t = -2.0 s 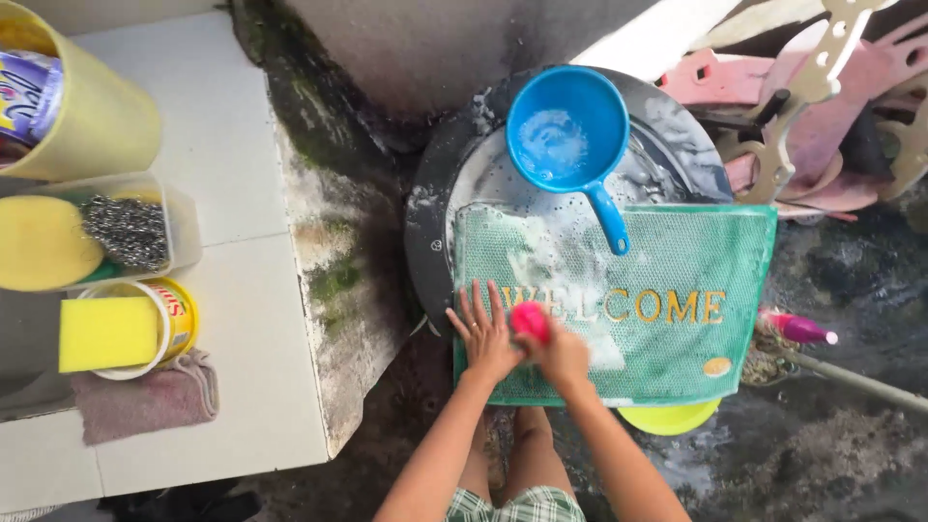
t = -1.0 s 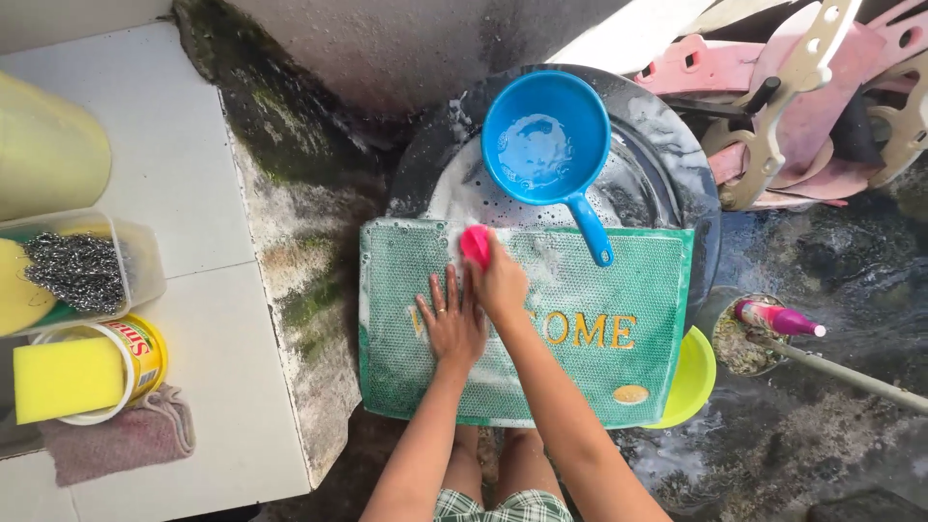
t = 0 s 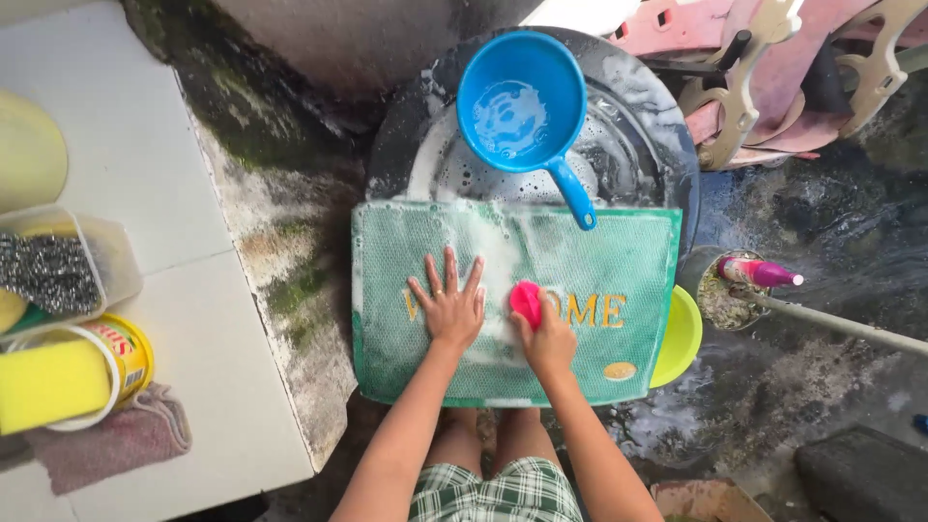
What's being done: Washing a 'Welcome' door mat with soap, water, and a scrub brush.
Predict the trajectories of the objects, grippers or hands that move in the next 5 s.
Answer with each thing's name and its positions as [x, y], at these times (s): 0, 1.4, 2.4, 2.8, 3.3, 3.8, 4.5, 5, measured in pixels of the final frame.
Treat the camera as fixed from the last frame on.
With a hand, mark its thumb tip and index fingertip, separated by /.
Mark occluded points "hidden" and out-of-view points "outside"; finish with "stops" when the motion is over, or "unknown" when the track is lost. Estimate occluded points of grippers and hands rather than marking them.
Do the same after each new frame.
green Welcome door mat: [512, 304] [503, 332] [503, 321] [505, 323] [499, 323] [495, 327] [493, 316] [499, 324]
pink scrub brush: [526, 303] [406, 220] [476, 235] [497, 247] [428, 274] [432, 206] [404, 284] [419, 219]
left hand: [479, 292]/[476, 259] [456, 267]/[422, 242] [461, 259]/[410, 238] [462, 250]/[411, 226] [457, 300]/[387, 284] [465, 310]/[380, 288] stops
right hand: [513, 315]/[542, 290] [446, 238]/[455, 206] [447, 246]/[460, 212] [474, 255]/[488, 221] [440, 268]/[457, 235] [410, 257]/[421, 225] [407, 261]/[425, 229] [402, 254]/[424, 224]

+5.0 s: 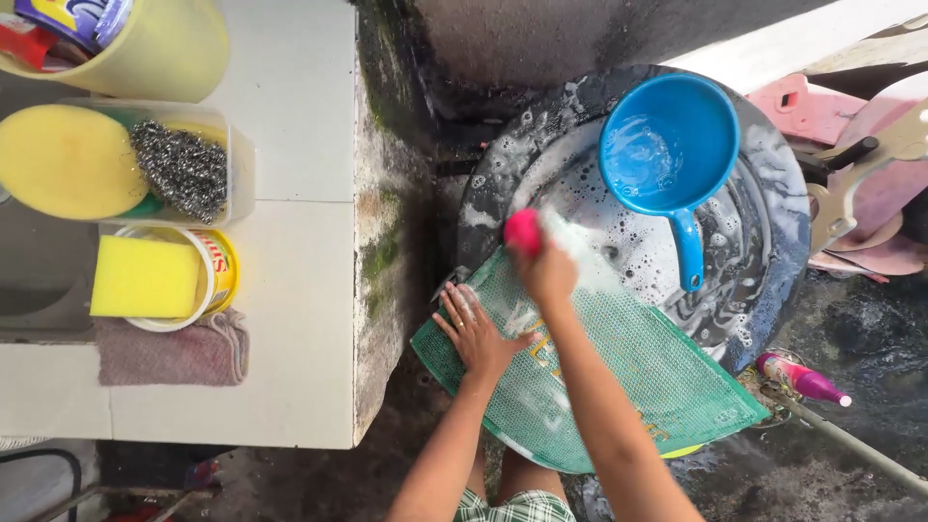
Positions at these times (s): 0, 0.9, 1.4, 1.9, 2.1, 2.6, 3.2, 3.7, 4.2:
green Welcome door mat: [577, 362] [592, 350] [580, 353] [584, 352] [590, 348] [592, 346] [585, 338] [589, 341] [589, 350]
pink scrub brush: [523, 232] [646, 344] [548, 233] [560, 224] [694, 333] [649, 394] [642, 343] [619, 351] [617, 338]
left hand: [536, 330]/[459, 285] [576, 331]/[531, 278] [568, 302]/[553, 259] [589, 308]/[572, 260] [593, 304]/[573, 257] [597, 305]/[575, 257] [613, 382]/[606, 332] [636, 393]/[609, 346] [632, 377]/[617, 335]
right hand: [498, 261]/[524, 238] [624, 342]/[659, 333] [547, 249]/[576, 227] [576, 252]/[606, 232] [648, 314]/[680, 297] [623, 381]/[660, 359] [629, 348]/[655, 331] [718, 405]/[701, 412] [723, 393]/[736, 399]

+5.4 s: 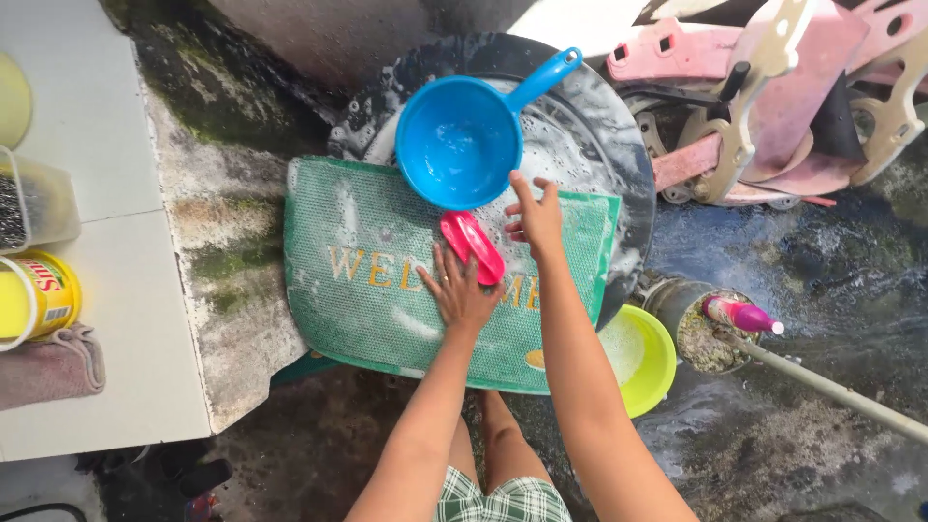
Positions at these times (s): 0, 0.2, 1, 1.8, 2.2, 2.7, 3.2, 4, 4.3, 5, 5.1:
green Welcome door mat: [447, 276] [450, 279] [438, 270] [436, 271] [435, 275] [437, 264] [448, 248] [438, 258] [437, 249] [439, 252] [445, 245]
pink scrub brush: [473, 246] [475, 255] [471, 247] [449, 247] [422, 212] [537, 279] [553, 234] [565, 282] [580, 209] [584, 319] [591, 251]
blue plastic water dipper: [460, 142] [465, 152] [490, 101] [491, 89] stops
left hand: [501, 285]/[468, 250] [501, 285]/[468, 252] [486, 286]/[470, 240] [437, 276]/[428, 244] [449, 281]/[431, 246] [467, 264]/[456, 230] [524, 242]/[526, 210] [528, 248]/[528, 213] [528, 247]/[530, 212] [557, 247]/[560, 213] [556, 247]/[560, 213]
right hand: [523, 181]/[544, 182] [491, 189]/[500, 176] [502, 156]/[498, 158] [463, 256]/[486, 232] [459, 223]/[483, 208] [506, 280]/[540, 261] [530, 240]/[562, 226] [551, 241]/[582, 226] [556, 238]/[588, 226] [570, 288]/[601, 276] [571, 256]/[601, 244]

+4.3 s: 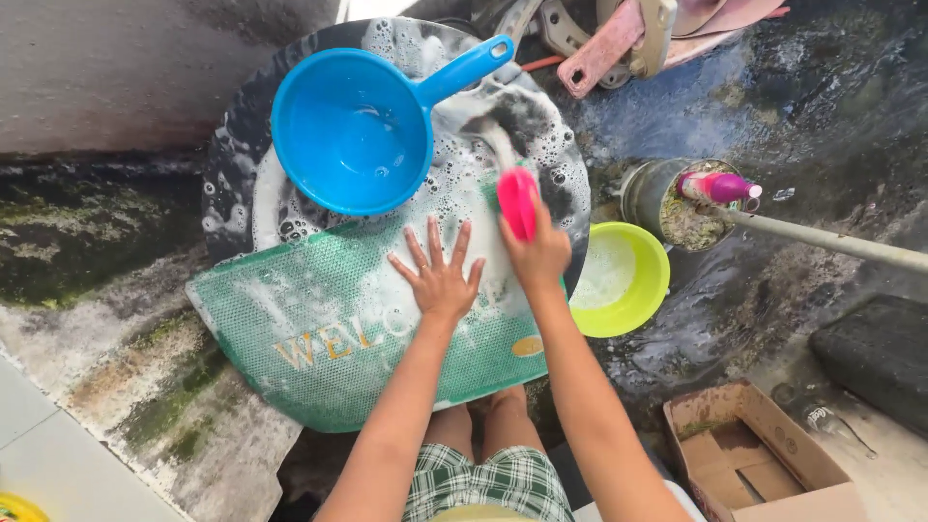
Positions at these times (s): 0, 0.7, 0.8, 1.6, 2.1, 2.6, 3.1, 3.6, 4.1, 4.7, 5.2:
green Welcome door mat: [384, 312] [388, 315] [391, 304] [388, 322] [403, 327] [403, 332] [407, 331] [398, 340] [403, 322] [402, 301] [399, 291]
pink scrub brush: [518, 203] [564, 322] [547, 243] [527, 207] [571, 231] [511, 237] [378, 249] [310, 273] [372, 272] [437, 230] [437, 237]
left hand: [480, 264]/[466, 228] [510, 251]/[499, 214] [509, 252]/[499, 214] [512, 250]/[502, 212] [445, 284]/[418, 252] [401, 291]/[348, 281] [396, 293]/[351, 279] [393, 294]/[350, 278] [397, 289]/[351, 269] [444, 289]/[421, 253] [446, 290]/[431, 253]
right hand: [505, 244]/[533, 220] [539, 292]/[566, 268] [528, 256]/[555, 232] [513, 223]/[544, 198] [549, 252]/[567, 215] [455, 266]/[467, 232] [374, 266]/[389, 235] [347, 282]/[359, 252] [382, 304]/[397, 275] [437, 265]/[461, 239] [438, 280]/[465, 253]

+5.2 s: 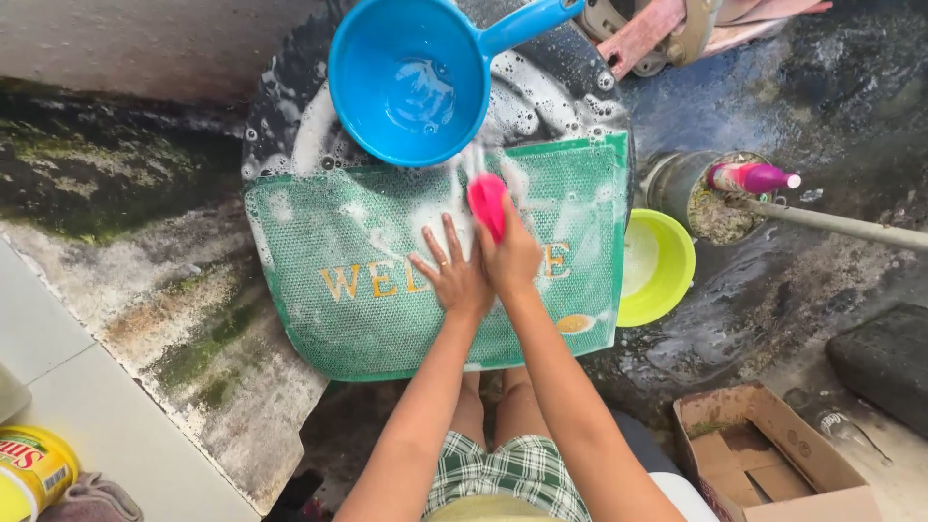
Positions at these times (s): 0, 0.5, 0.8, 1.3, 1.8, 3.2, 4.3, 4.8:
green Welcome door mat: [441, 261] [448, 260] [446, 257] [439, 259] [448, 261] [417, 265] [406, 256] [414, 275]
pink scrub brush: [489, 204] [547, 307] [536, 219] [566, 205] [568, 169] [533, 137] [573, 207] [549, 135]
left hand: [489, 263]/[477, 223] [494, 251]/[484, 210] [492, 252]/[484, 212] [475, 244]/[464, 208] [550, 245]/[549, 204] [542, 231]/[527, 181] [538, 213]/[530, 171] [543, 219]/[536, 178]
right hand: [487, 249]/[517, 223] [525, 280]/[557, 257] [523, 243]/[555, 223] [544, 220]/[579, 200] [552, 205]/[585, 188] [529, 178]/[559, 156] [557, 207]/[587, 185] [541, 165]/[572, 143]

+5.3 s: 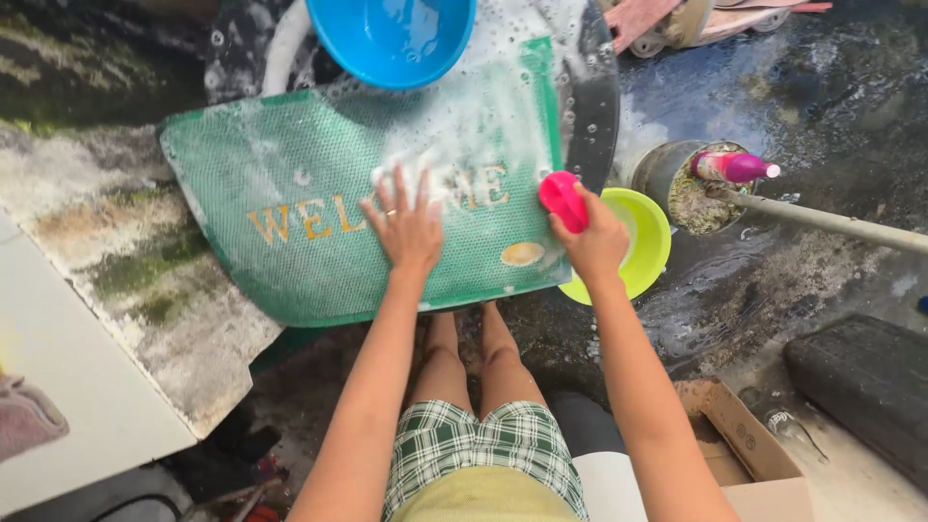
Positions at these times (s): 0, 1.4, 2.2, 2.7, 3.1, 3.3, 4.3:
green Welcome door mat: [374, 196] [395, 204] [396, 209] [381, 199] [372, 190] [375, 195] [360, 189]
pink scrub brush: [564, 202] [347, 218] [365, 219] [346, 223] [341, 249] [276, 178] [301, 227]
left hand: [444, 206]/[432, 169] [356, 252]/[308, 233] [358, 252]/[320, 225] [291, 242]/[242, 226] [289, 240]/[244, 220] [290, 246]/[248, 222] [259, 255]/[231, 232]
right hand: [550, 217]/[575, 189] [380, 230]/[399, 204] [375, 226]/[394, 198] [345, 232]/[359, 201] [327, 252]/[345, 223] [283, 220]/[300, 190] [286, 239]/[303, 209]

